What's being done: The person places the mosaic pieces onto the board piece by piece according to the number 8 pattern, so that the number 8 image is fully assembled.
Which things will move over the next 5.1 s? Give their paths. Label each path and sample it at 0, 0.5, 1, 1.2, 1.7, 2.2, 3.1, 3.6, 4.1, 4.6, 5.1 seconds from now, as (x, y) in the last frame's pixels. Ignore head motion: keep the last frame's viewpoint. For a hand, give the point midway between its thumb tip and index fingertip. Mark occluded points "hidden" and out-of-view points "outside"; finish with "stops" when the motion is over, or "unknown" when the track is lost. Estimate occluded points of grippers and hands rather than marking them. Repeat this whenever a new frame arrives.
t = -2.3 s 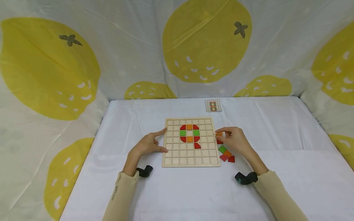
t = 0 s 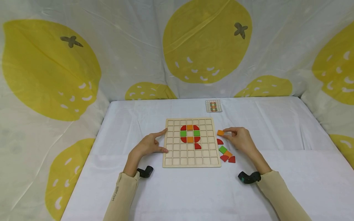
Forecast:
orange square tile: (221, 133) (207, 139) (195, 145) (193, 146) stops
right hand: (220, 134) (206, 140) (193, 146) (191, 147) (189, 148) (188, 147) (190, 145) (211, 137) (215, 142) (217, 141) (218, 139)

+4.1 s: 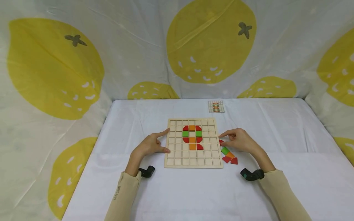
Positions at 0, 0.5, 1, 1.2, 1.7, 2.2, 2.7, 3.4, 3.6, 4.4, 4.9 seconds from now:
red quarter-circle tile: (222, 142) (223, 140) (223, 138) (224, 137) (215, 136) (194, 145) (186, 147) stops
right hand: (217, 143) (219, 141) (221, 140) (222, 139) (212, 137) (191, 146) (183, 148) (181, 148) (182, 148) (210, 141) (222, 148)

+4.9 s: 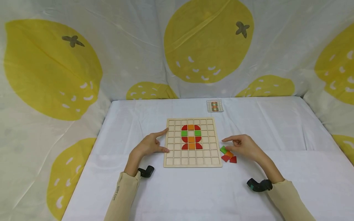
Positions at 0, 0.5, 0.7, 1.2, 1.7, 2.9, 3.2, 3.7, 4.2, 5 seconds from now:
green square tile: (223, 150) (223, 150) (224, 149) (224, 148) (224, 146) (203, 151) (201, 152) stops
right hand: (221, 147) (221, 150) (221, 151) (221, 150) (222, 148) (200, 153) (198, 154) (197, 154) (197, 154) (207, 148)

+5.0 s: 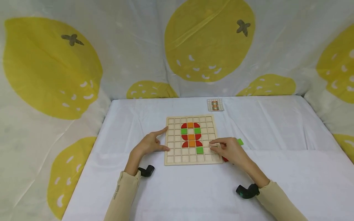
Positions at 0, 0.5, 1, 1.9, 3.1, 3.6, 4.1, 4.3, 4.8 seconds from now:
red quarter-circle tile: (225, 159) (225, 159) (225, 159) (227, 149) (225, 146) (226, 145) (221, 144) (211, 150) (201, 157)
right hand: (207, 148) (227, 152) (223, 160) (225, 151) (223, 148) (222, 147) (217, 148) (207, 153) (197, 160)

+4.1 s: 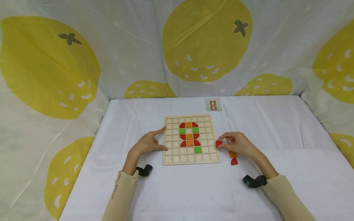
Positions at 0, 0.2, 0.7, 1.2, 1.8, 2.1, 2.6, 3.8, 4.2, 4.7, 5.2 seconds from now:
red quarter-circle tile: (219, 144) (209, 149) (200, 157) stops
orange square tile: (233, 154) (233, 154) (233, 154) (233, 154) (233, 154) hidden hidden (231, 149) (230, 149) (212, 150) (192, 156)
right hand: (215, 147) (205, 152) (195, 159) (195, 159) (195, 157) (203, 151) (222, 151) (229, 152) (229, 151) (210, 152) (190, 158)

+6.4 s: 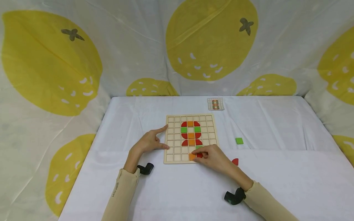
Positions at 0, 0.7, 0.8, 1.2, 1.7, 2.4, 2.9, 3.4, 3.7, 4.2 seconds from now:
red quarter-circle tile: (236, 161) (236, 161) (236, 161) (236, 161) (235, 162) (232, 156) (230, 152) (227, 146) (210, 151) (190, 157)
right hand: (189, 158) (195, 157) (200, 154) (226, 150) (233, 162) (229, 159) (228, 155) (226, 149) (209, 154) (188, 159)

